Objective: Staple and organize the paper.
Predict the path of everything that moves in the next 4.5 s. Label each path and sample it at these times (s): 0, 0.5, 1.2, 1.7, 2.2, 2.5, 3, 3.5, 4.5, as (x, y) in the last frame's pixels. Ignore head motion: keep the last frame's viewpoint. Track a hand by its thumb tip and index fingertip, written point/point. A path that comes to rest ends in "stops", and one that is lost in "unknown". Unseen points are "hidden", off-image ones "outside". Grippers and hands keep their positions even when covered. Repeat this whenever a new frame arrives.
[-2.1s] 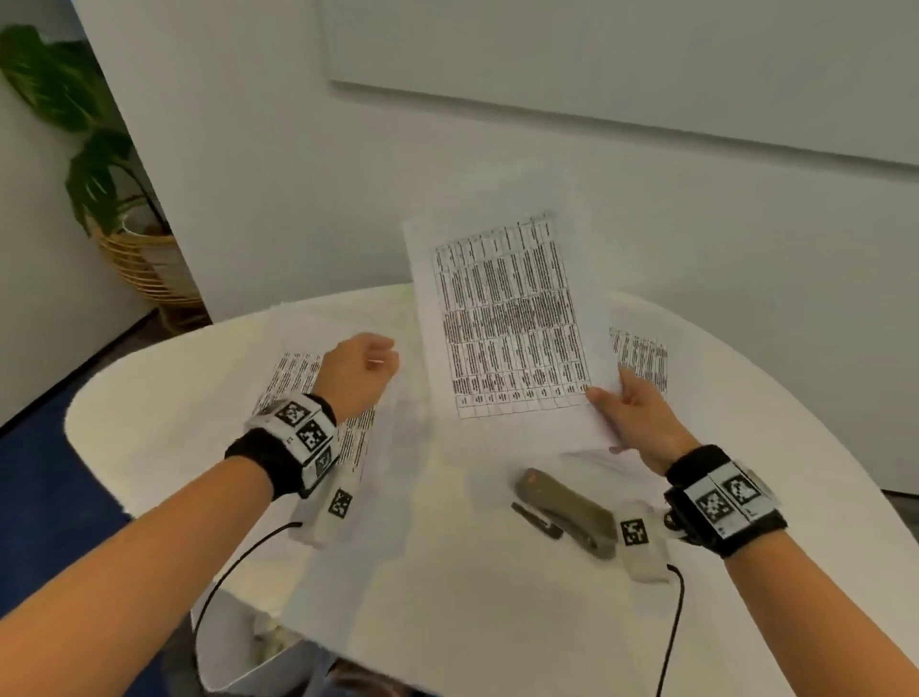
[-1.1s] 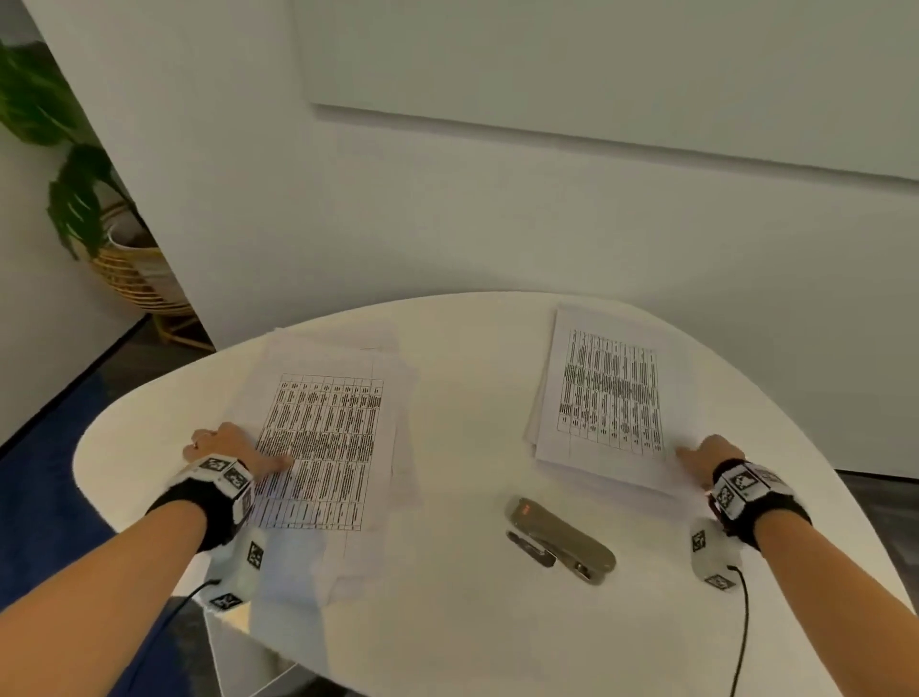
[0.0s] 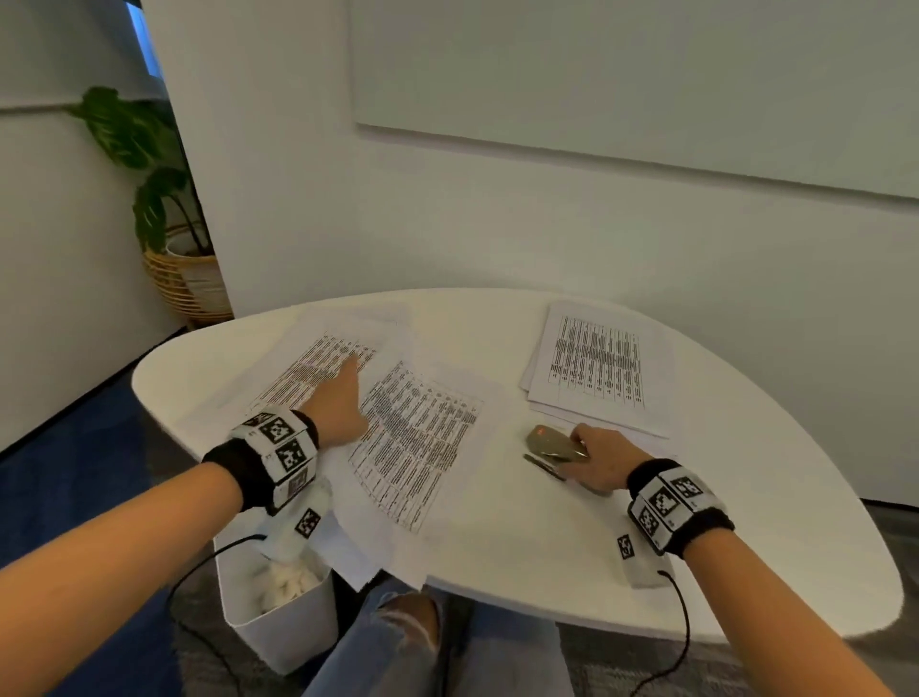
grey stapler: (566, 456) (566, 457) (567, 433) (539, 454) (512, 455) (506, 451) (495, 444) (495, 434) (481, 457)
set of printed sheets: (408, 443) (434, 454) (471, 528) (514, 580) (505, 575) (509, 565) (501, 565) (494, 562) (482, 569)
left hand: (361, 417)/(356, 355) (376, 410)/(384, 367) (415, 465)/(416, 437) (466, 520)/(464, 463) (480, 526)/(466, 457) (477, 527)/(467, 460) (480, 526)/(464, 460) (471, 527)/(466, 453) (447, 529)/(443, 470)
right hand: (558, 463)/(571, 447) (568, 464)/(575, 451) (567, 433)/(577, 430) (540, 461)/(549, 452) (497, 445)/(510, 436) (497, 445)/(503, 432) (483, 440)/(488, 423) (479, 424)/(501, 418) (475, 455)/(481, 438)

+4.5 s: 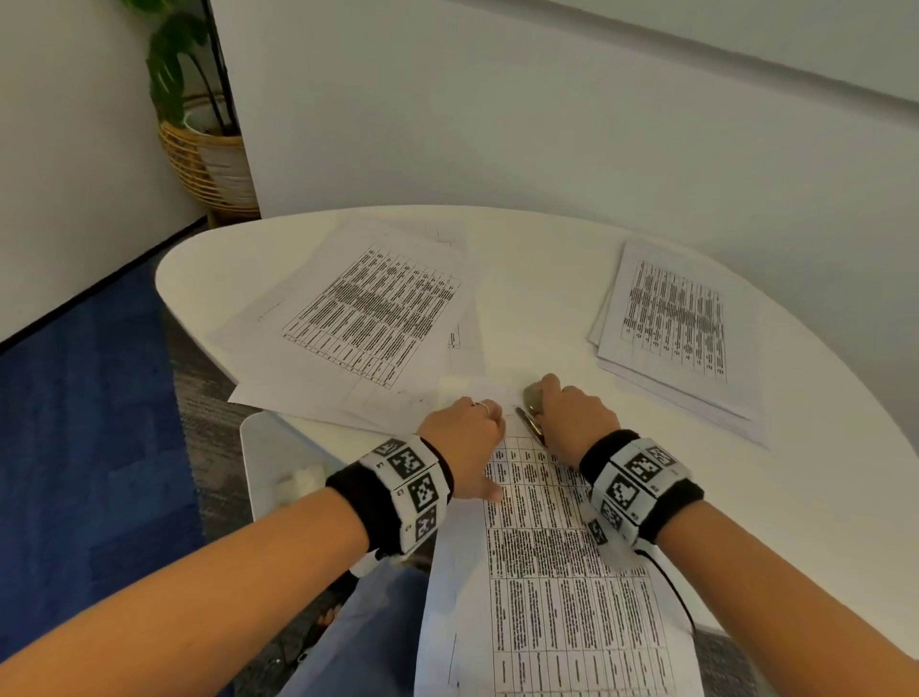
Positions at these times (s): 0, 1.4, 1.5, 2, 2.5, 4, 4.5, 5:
grey stapler: (540, 411) (537, 409) (537, 414) (525, 415) (516, 400) (560, 404) (562, 413) (588, 413)
left hand: (506, 491)/(501, 422) (505, 488)/(496, 416) (507, 489)/(496, 418) (507, 491)/(495, 414) (507, 487)/(489, 421) (550, 451)/(496, 370) (492, 415)/(493, 410) (435, 417)/(441, 417)
right hand: (540, 411)/(546, 392) (531, 412)/(544, 394) (532, 417)/(544, 397) (520, 412)/(533, 396) (512, 401)/(526, 385) (556, 414)/(556, 374) (562, 429)/(555, 385) (530, 411)/(520, 392)

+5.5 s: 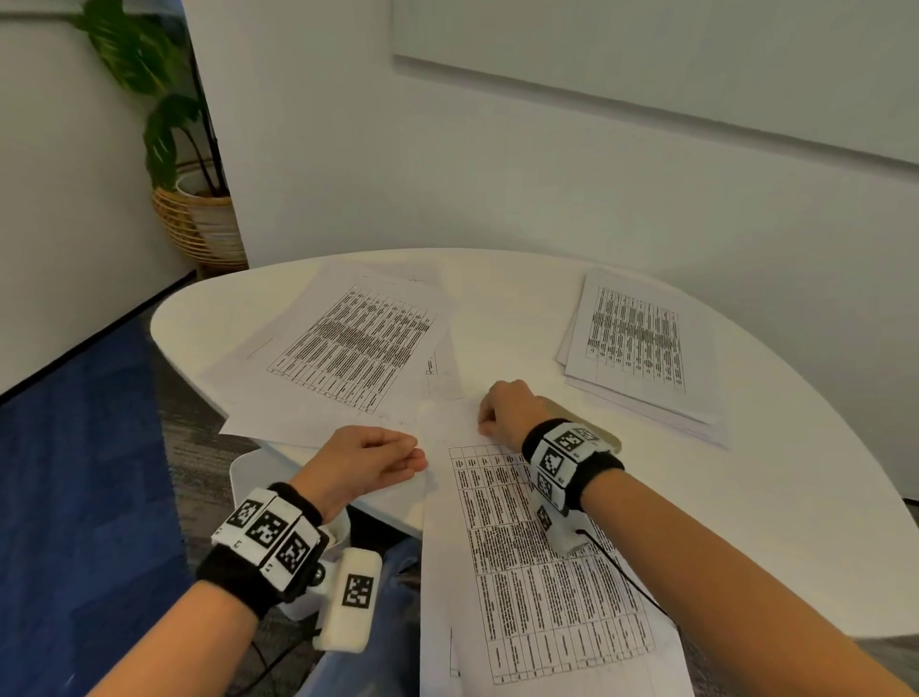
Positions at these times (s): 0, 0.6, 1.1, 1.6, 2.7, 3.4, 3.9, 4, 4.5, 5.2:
left hand: (411, 443)/(419, 446) (411, 444)/(420, 446) (415, 444)/(421, 446) (420, 448)/(427, 448) (440, 392)/(455, 405) (440, 402)/(455, 398) (320, 401)/(323, 400) (269, 414)/(268, 410) (264, 473)/(267, 474) (273, 482)/(289, 483)
right hand: (483, 422)/(484, 421) (494, 408)/(490, 406) (481, 405)/(484, 397) (486, 378)/(488, 386) (439, 402)/(462, 397) (440, 396)/(459, 407) (486, 450)/(494, 431) (495, 479)/(503, 447) (622, 520)/(628, 499) (619, 525)/(625, 498)

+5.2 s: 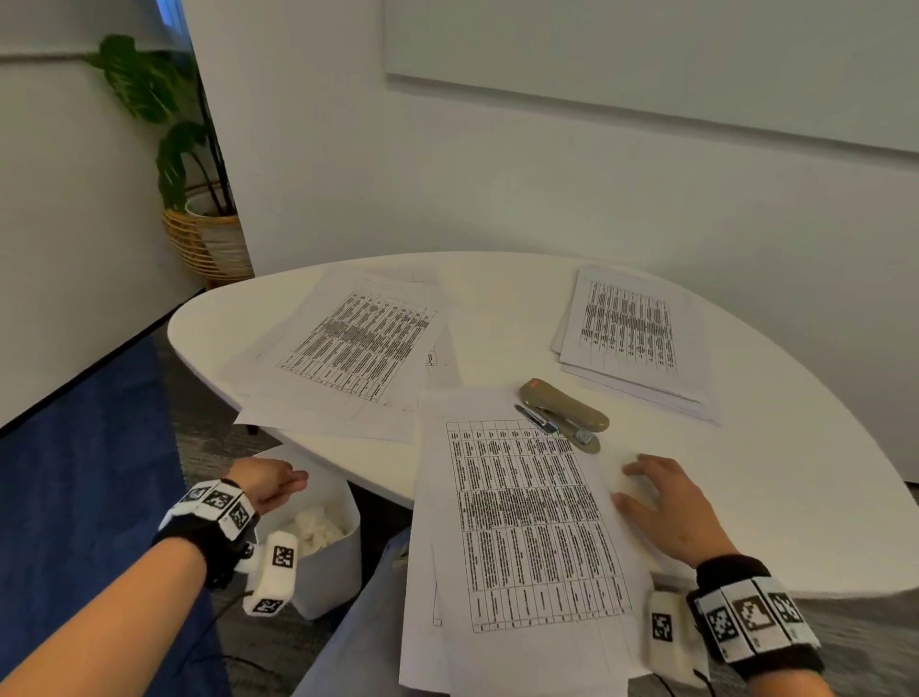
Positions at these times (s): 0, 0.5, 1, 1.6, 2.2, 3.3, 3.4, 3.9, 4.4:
grey stapler: (561, 411) (561, 411) (563, 410) (646, 424) (667, 440) (662, 437) (663, 440) (604, 374) (540, 377)
set of printed sheets: (528, 510) (528, 510) (533, 513) (507, 490) (545, 337) (849, 375) (849, 381) (804, 399) (810, 398)
left hand: (286, 472)/(301, 472) (321, 470)/(317, 477) (450, 495)/(423, 519) (451, 437)/(455, 430) (471, 318)/(475, 303) (634, 431)/(666, 411) (639, 437)/(652, 421) (613, 376)/(591, 392) (525, 386)/(505, 363)
right hand: (615, 498)/(621, 473) (612, 496)/(618, 472) (571, 426)/(586, 408) (661, 434)/(676, 450) (635, 335)/(629, 338) (906, 415)/outside (909, 419)/outside (863, 431)/(883, 420) (867, 435)/(891, 423)

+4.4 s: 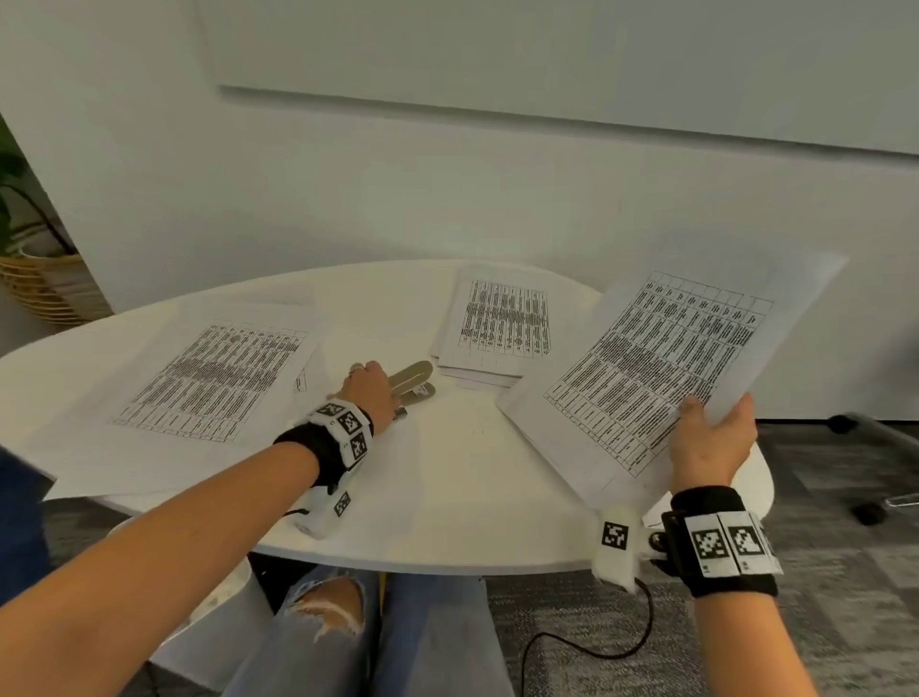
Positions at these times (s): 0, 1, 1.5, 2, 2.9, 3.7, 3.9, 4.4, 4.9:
grey stapler: (404, 387) (388, 395) (388, 395) (388, 395) hidden hidden hidden hidden (392, 403)
set of printed sheets: (658, 365) (619, 394) (582, 392) (545, 351) (405, 313) (381, 361) (379, 345) (339, 376) (279, 404)
left hand: (397, 397)/(376, 377) (437, 583)/(439, 573) (273, 472)/(283, 470) (123, 558)/(127, 544) (333, 351)/(298, 312) (298, 305)/(263, 271) (283, 288)/(258, 264) (294, 407)/(276, 390) (199, 421)/(189, 406)
right hand: (691, 394)/(709, 380) (657, 426)/(668, 416) (617, 427)/(628, 416) (578, 394)/(589, 372) (444, 347)/(453, 315) (411, 333)/(425, 305) (412, 319)/(424, 298) (389, 411)/(395, 422) (392, 411)/(378, 376)

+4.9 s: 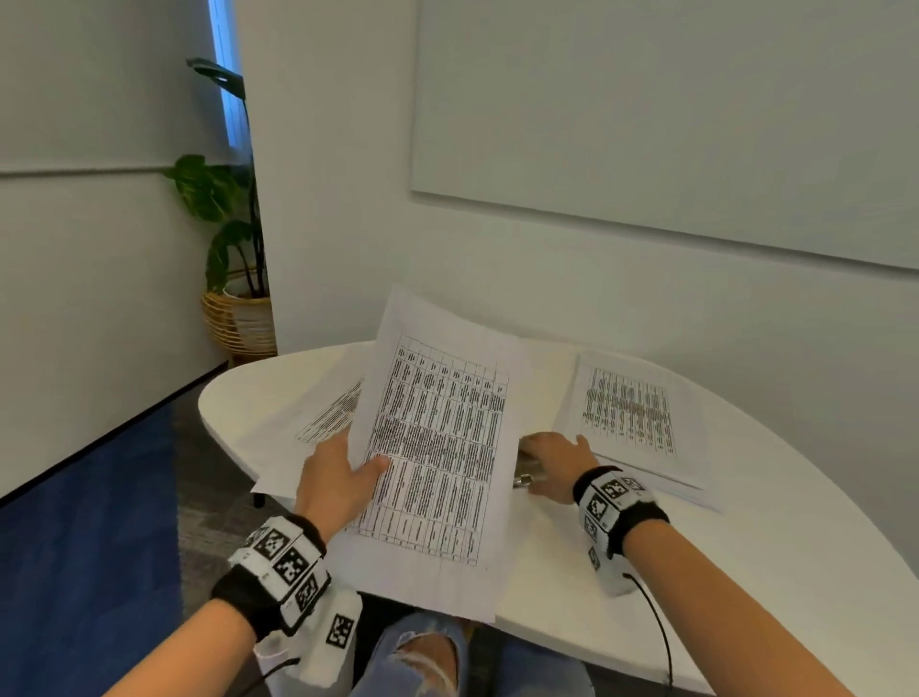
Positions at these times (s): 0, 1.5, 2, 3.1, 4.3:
grey stapler: (527, 470) (646, 358) (663, 389) (583, 488) (583, 488)
set of printed sheets: (435, 450) (529, 545) (511, 517) (535, 359) (630, 404)
loose pile of printed sheets: (327, 417) (327, 417) (327, 417) (327, 417) (381, 414)
left hand: (385, 451)/(376, 437) (500, 514)/(481, 508) (469, 481)/(458, 461) (466, 415)/(470, 408) (415, 504)/(377, 439)
right hand: (525, 477)/(513, 442) (641, 329)/(620, 349) (635, 384)/(636, 397) (627, 396)/(615, 393) (558, 477)/(561, 459)

